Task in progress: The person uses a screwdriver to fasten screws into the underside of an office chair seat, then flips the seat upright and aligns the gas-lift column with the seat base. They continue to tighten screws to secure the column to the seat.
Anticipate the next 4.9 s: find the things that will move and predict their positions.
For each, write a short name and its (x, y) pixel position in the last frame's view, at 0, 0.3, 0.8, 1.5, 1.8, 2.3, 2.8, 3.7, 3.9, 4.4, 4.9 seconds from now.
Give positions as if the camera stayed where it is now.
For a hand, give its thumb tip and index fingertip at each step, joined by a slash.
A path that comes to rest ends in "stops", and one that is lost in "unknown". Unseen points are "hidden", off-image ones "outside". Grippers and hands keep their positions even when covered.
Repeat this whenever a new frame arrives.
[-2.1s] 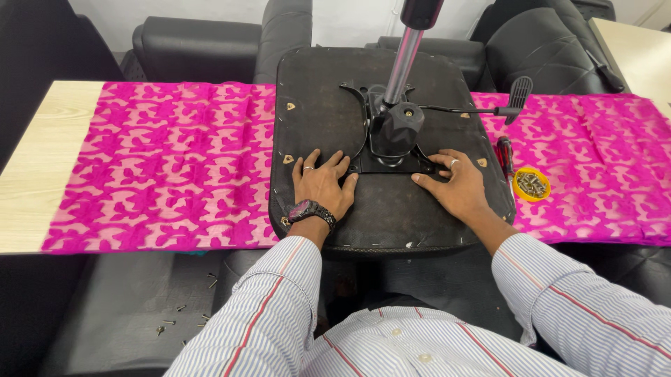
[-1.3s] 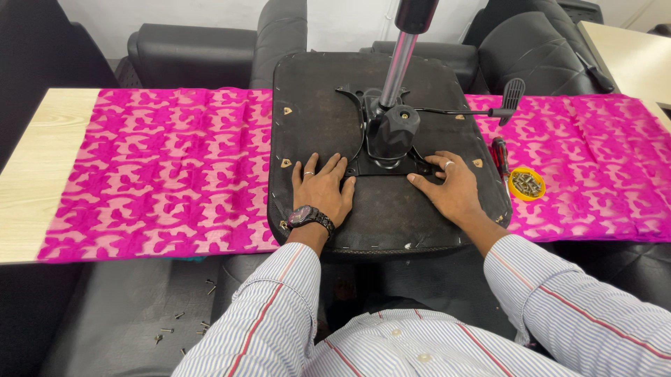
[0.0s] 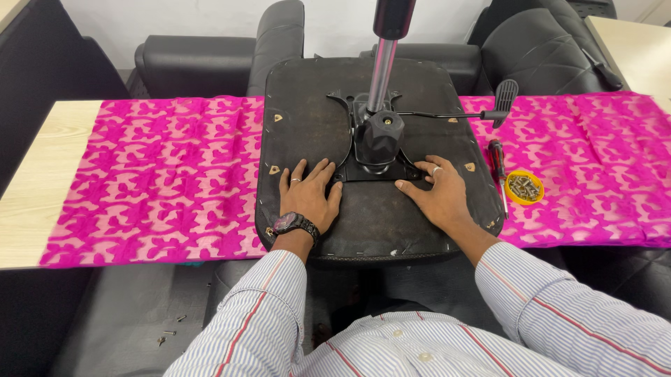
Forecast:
red and black screwdriver: (500, 172) (500, 172) (500, 172) (500, 172) (500, 172) (500, 172) (500, 172) (500, 172) (504, 166) (525, 154) (536, 107)
small metal screw: hidden hidden hidden hidden hidden (472, 135) (381, 194) hidden hidden (414, 174) (422, 174)
left hand: (339, 185)/(331, 164) (338, 186)/(331, 165) (339, 185)/(332, 165) (337, 186)/(331, 164) (337, 186)/(331, 164) (340, 186)/(325, 156) (387, 202)/(381, 178) (406, 194)/(404, 187) (406, 190)/(406, 181) (415, 174)/(417, 165) (423, 175)/(423, 167)
right hand: (397, 186)/(419, 165) (398, 186)/(420, 165) (414, 174)/(435, 158) (521, 186)/(536, 182) (521, 184)/(531, 177) (468, 140)/(478, 120) (384, 197)/(382, 190) (501, 162)/(512, 153) (495, 169)/(510, 157) (519, 147)/(548, 120) (532, 110)/(620, 48)

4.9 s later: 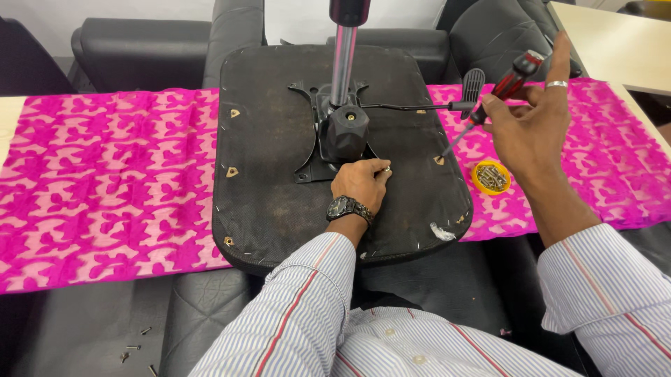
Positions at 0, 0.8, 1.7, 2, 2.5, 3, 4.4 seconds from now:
red and black screwdriver: (493, 101) (421, 121) (400, 121) (401, 117) (411, 117) (415, 116) (406, 116)
left hand: (388, 171)/(388, 163) (380, 174)/(373, 143) stops
right hand: (492, 102)/(574, 37) (424, 125)/(466, 66) (399, 119)/(422, 74) (398, 112)/(428, 71) (412, 107)/(443, 69) (417, 108)/(442, 73) (395, 106)/(422, 73)

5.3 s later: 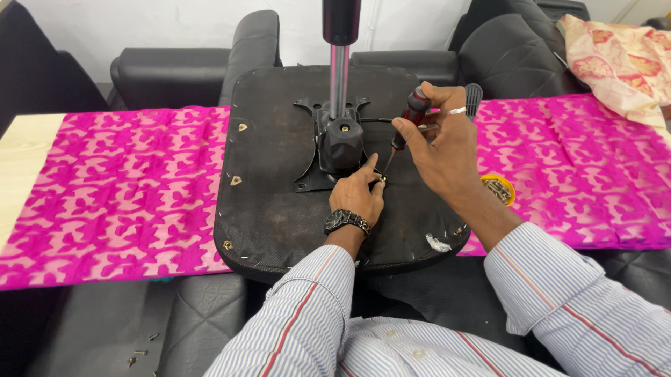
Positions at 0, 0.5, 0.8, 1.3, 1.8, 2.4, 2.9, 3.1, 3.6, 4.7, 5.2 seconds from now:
right hand: (400, 121)/(425, 91) (395, 128)/(413, 92) (392, 134)/(419, 97) (400, 125)/(424, 92) (400, 127)/(422, 92) (404, 128)/(430, 93) (394, 122)/(419, 87) (402, 117)/(425, 80) stops

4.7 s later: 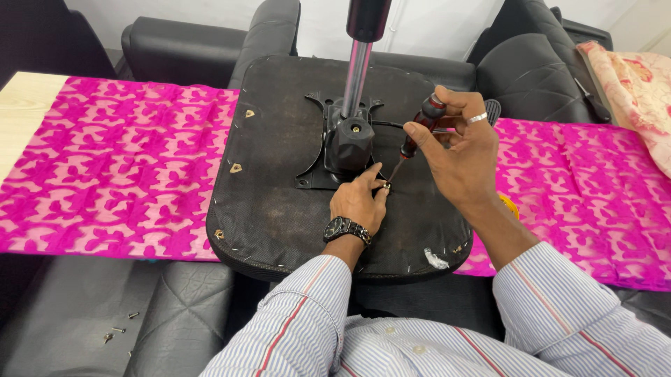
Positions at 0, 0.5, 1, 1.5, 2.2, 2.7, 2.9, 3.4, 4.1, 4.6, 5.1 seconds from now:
right hand: (413, 126)/(436, 96) (417, 125)/(440, 91) (414, 122)/(437, 89) (411, 121)/(437, 90) (407, 123)/(433, 89) (408, 130)/(436, 95) (400, 132)/(428, 97) (399, 138)/(419, 112) (409, 140)/(428, 115) (416, 148)/(444, 112) (412, 152)/(451, 112)

